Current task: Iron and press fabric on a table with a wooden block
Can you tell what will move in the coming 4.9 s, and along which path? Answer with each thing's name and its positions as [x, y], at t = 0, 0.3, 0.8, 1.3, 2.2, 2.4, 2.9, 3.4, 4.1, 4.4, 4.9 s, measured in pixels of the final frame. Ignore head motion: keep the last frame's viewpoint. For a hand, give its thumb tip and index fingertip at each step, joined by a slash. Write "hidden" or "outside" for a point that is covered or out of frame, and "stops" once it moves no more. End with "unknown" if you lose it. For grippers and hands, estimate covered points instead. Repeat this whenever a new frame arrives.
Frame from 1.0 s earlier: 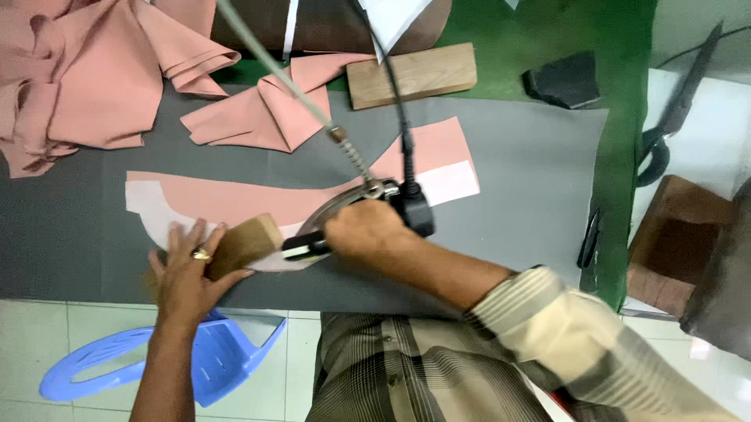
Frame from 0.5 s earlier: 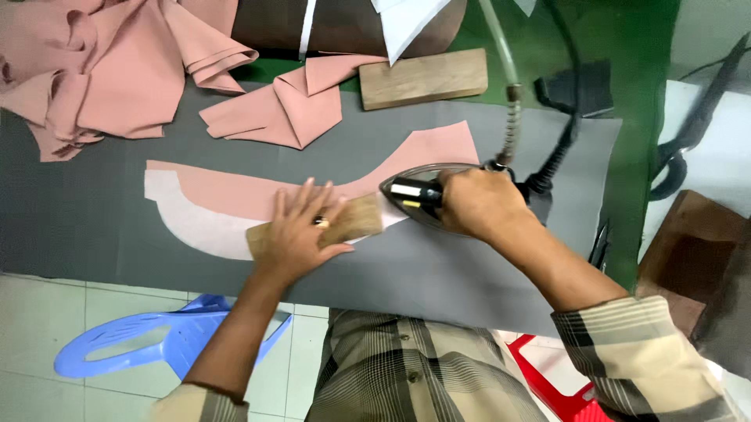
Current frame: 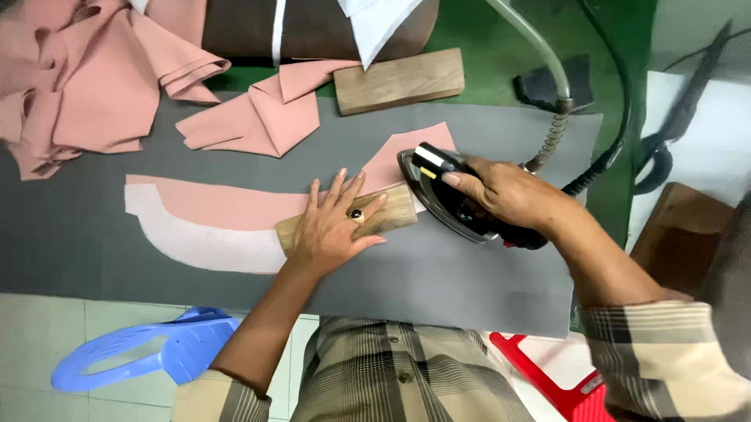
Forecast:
black steam iron: [467, 199] [472, 194] [477, 205] [479, 229] [507, 283] [486, 254] [365, 212] [301, 219] [272, 234] [301, 224] [398, 215]
wooden pressing block: [346, 222] [346, 219] [354, 218] [362, 214] [415, 198] [326, 230] [219, 267] [202, 259] [189, 263] [217, 259] [293, 236]
left hand: [384, 242]/[387, 197] [382, 241]/[385, 197] [391, 239]/[395, 194] [401, 234]/[404, 190] [449, 216]/[450, 168] [367, 243]/[363, 206] [256, 283]/[241, 233] [244, 276]/[238, 233] [232, 279]/[224, 236] [260, 276]/[256, 233] [333, 257]/[333, 211]
right hand: [446, 177]/[461, 184] [457, 161]/[471, 177] [476, 159]/[483, 184] [484, 185]/[489, 208] [531, 253]/[521, 281] [494, 216]/[491, 245] [337, 249]/[382, 228] [291, 256]/[334, 235] [266, 267]/[309, 239] [285, 241]/[334, 226] [389, 190]/[431, 198]

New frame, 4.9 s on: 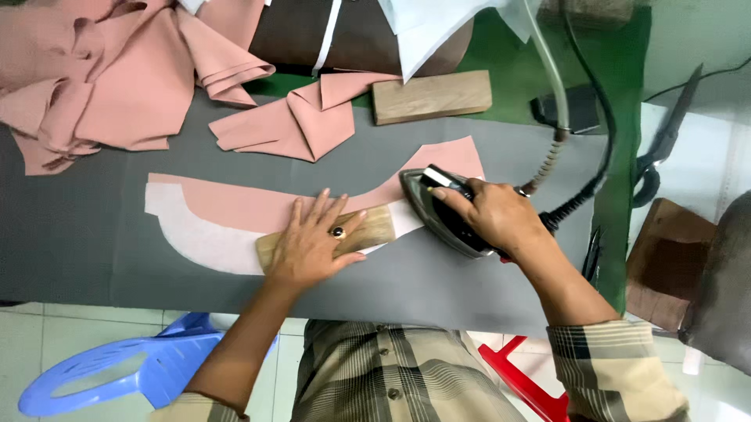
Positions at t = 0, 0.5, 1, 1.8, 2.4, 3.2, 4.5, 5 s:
black steam iron: [462, 212] [509, 215] [542, 222] [588, 176] [581, 175] stops
wooden pressing block: [325, 239] [385, 219] [425, 203] [474, 189] [298, 246] [108, 197] [62, 179] [62, 179]
curved pink fabric piece with white interfacing: [289, 211] [289, 211] [289, 211] [289, 211] [289, 211] [320, 232] [263, 200] [291, 218]
left hand: [364, 260]/[366, 215] [422, 241]/[425, 195] [462, 224]/[467, 178] [506, 207]/[507, 163] [333, 260]/[328, 214] [144, 215]/[130, 168] [57, 246]/[61, 240] [113, 266]/[121, 258]
right hand: [436, 193]/[466, 203] [508, 177]/[520, 204] [549, 189]/[540, 217] [636, 124]/[609, 168] [391, 219]/[388, 205] [446, 210]/[455, 210] [488, 275]/[491, 275] [451, 301]/[445, 294]

